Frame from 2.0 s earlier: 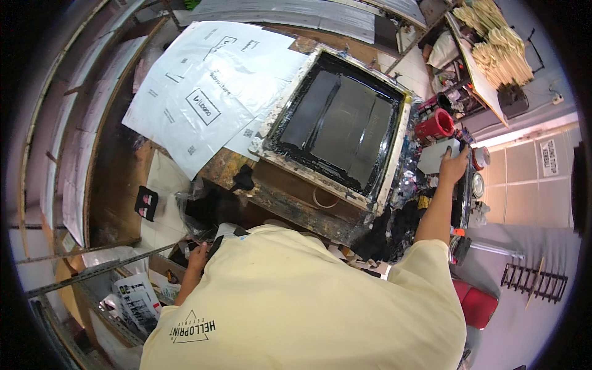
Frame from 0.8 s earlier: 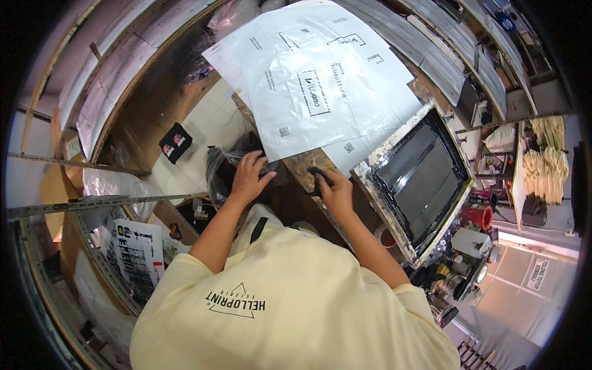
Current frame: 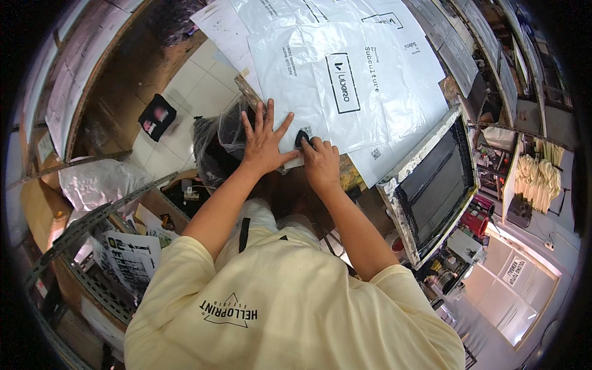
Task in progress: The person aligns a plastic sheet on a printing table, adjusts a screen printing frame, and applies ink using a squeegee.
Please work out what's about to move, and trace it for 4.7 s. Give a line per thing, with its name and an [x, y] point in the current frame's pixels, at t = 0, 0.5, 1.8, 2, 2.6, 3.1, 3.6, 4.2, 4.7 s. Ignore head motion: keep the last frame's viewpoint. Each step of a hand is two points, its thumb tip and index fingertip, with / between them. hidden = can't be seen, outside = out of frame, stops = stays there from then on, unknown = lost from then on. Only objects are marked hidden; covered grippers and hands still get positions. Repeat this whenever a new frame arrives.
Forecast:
right hand: [306, 154]/[304, 139] [308, 151]/[304, 136] [314, 150]/[308, 138] [314, 144]/[308, 131] [314, 153]/[310, 144] [315, 142]/[317, 136] [312, 159]/[309, 144] [308, 144]/[306, 127] [308, 160]/[305, 140]

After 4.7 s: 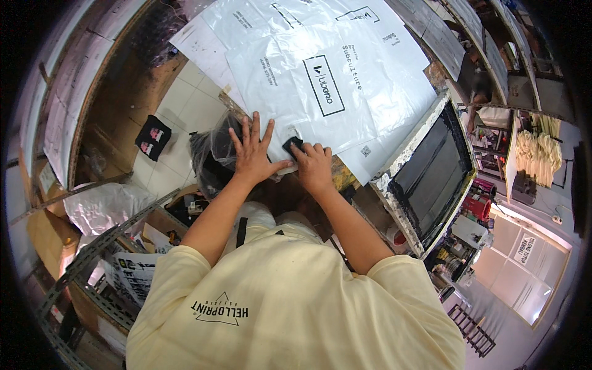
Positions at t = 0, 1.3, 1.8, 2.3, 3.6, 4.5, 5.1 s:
small black rag: [293, 145] [294, 144] [295, 143] [299, 148] [310, 170] [309, 164] [284, 142]
right hand: [299, 165]/[293, 146] [299, 162]/[294, 145] [301, 159]/[296, 143] [306, 162]/[299, 148] [312, 173]/[309, 167] [308, 170]/[313, 160] [288, 158]/[284, 144]

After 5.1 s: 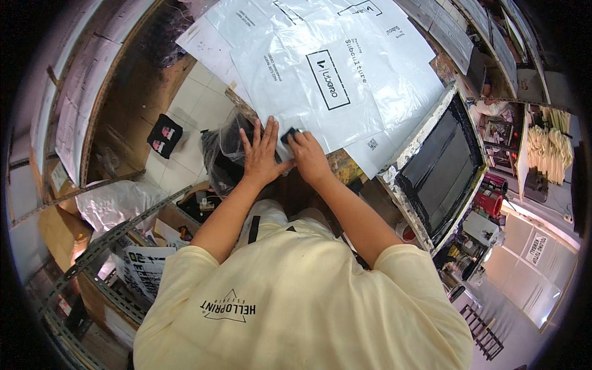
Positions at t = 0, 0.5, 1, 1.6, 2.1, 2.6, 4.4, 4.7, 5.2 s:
small black rag: [290, 136] [285, 128] [282, 125] [286, 141] [295, 143] [296, 128] [300, 129] [299, 132] [289, 125]
right hand: [295, 152]/[290, 138] [290, 145]/[287, 135] [284, 141]/[283, 134] [290, 158]/[285, 148] [298, 157]/[297, 148] [296, 141]/[298, 132] [302, 139]/[301, 130] [304, 143]/[302, 133] [291, 140]/[290, 131]

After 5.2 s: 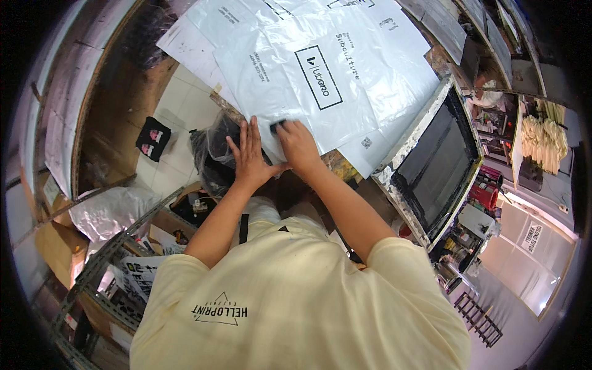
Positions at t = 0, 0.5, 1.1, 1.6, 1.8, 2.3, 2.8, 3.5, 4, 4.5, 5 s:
small black rag: [278, 127] [271, 113] [278, 137] [312, 166] [303, 157] [295, 150] [299, 151] [293, 197] [340, 190] [339, 212] [363, 213]
left hand: [290, 168]/[252, 121] [290, 167]/[254, 120] [290, 167]/[253, 121] [286, 161]/[253, 119] [286, 159]/[253, 118] [280, 159]/[250, 118] [280, 166]/[260, 131] [285, 199]/[283, 191] [230, 157]/[218, 152] [332, 214]/[333, 207] [353, 229]/[357, 223]
right hand: [282, 142]/[280, 133] [278, 133]/[274, 120] [286, 152]/[280, 143] [315, 167]/[312, 161] [308, 157]/[308, 150] [298, 149]/[304, 138] [304, 149]/[309, 139] [303, 201]/[302, 190] [343, 194]/[343, 187] [344, 218]/[345, 207] [362, 211]/[357, 206]

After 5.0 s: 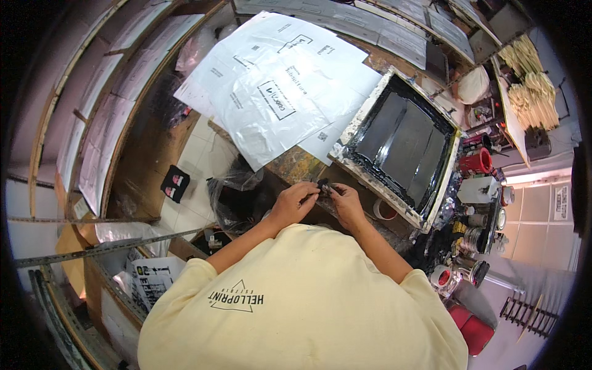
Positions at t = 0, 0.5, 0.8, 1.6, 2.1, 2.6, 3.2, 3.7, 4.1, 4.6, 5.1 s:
small black rag: [324, 187] [340, 187] [347, 193] [504, 191] [497, 184] [499, 181] [488, 184] [497, 192] [487, 188] [492, 178] [500, 179]
white plastic jug: [478, 191] [478, 191] [478, 191] [478, 191] [478, 191] [477, 189] [475, 187] [477, 179] [473, 165] [475, 181] [475, 188]
left hand: [314, 199]/[316, 192] [326, 191]/[328, 186] [338, 191]/[341, 185] [312, 193]/[316, 186] [231, 225]/[228, 228] [240, 205]/[240, 208] [241, 216]/[244, 224] [245, 209]/[249, 217] [240, 217]/[244, 225] [235, 226]/[240, 233] [240, 219]/[242, 222]
right hand: [326, 188]/[322, 187] [339, 194]/[341, 185] [350, 200]/[351, 189] [501, 190]/[506, 190] [494, 184]/[498, 182] [497, 182]/[499, 184] [478, 187]/[497, 182] [494, 187]/[503, 187] [491, 185]/[490, 184] [482, 180]/[499, 175] [498, 182]/[500, 184]

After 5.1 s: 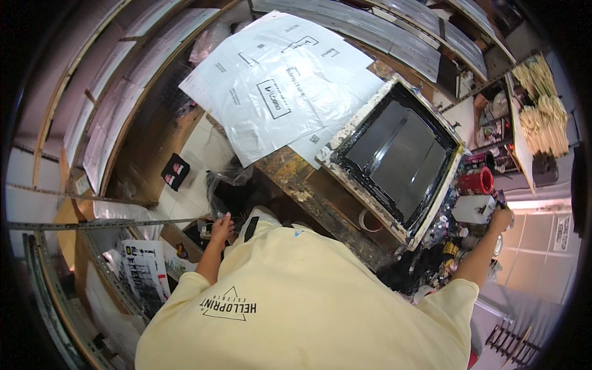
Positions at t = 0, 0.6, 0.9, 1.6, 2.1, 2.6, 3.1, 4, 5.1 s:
small black rag: [500, 201] [355, 155] [266, 156] [245, 128] [243, 129] [249, 124] [251, 124] [259, 154] [275, 164]
left hand: [228, 213]/[230, 217] [238, 169]/[227, 158] [247, 160]/[229, 137] [250, 163]/[232, 131] [250, 164]/[233, 133] unknown
right hand: [499, 204]/[501, 207] [355, 156]/[357, 152] [269, 157]/[267, 151] [248, 136]/[244, 130] [245, 135]/[243, 132] [251, 133]/[249, 128] [254, 130]/[252, 127] [261, 157]/[257, 152] [273, 168]/[271, 162]

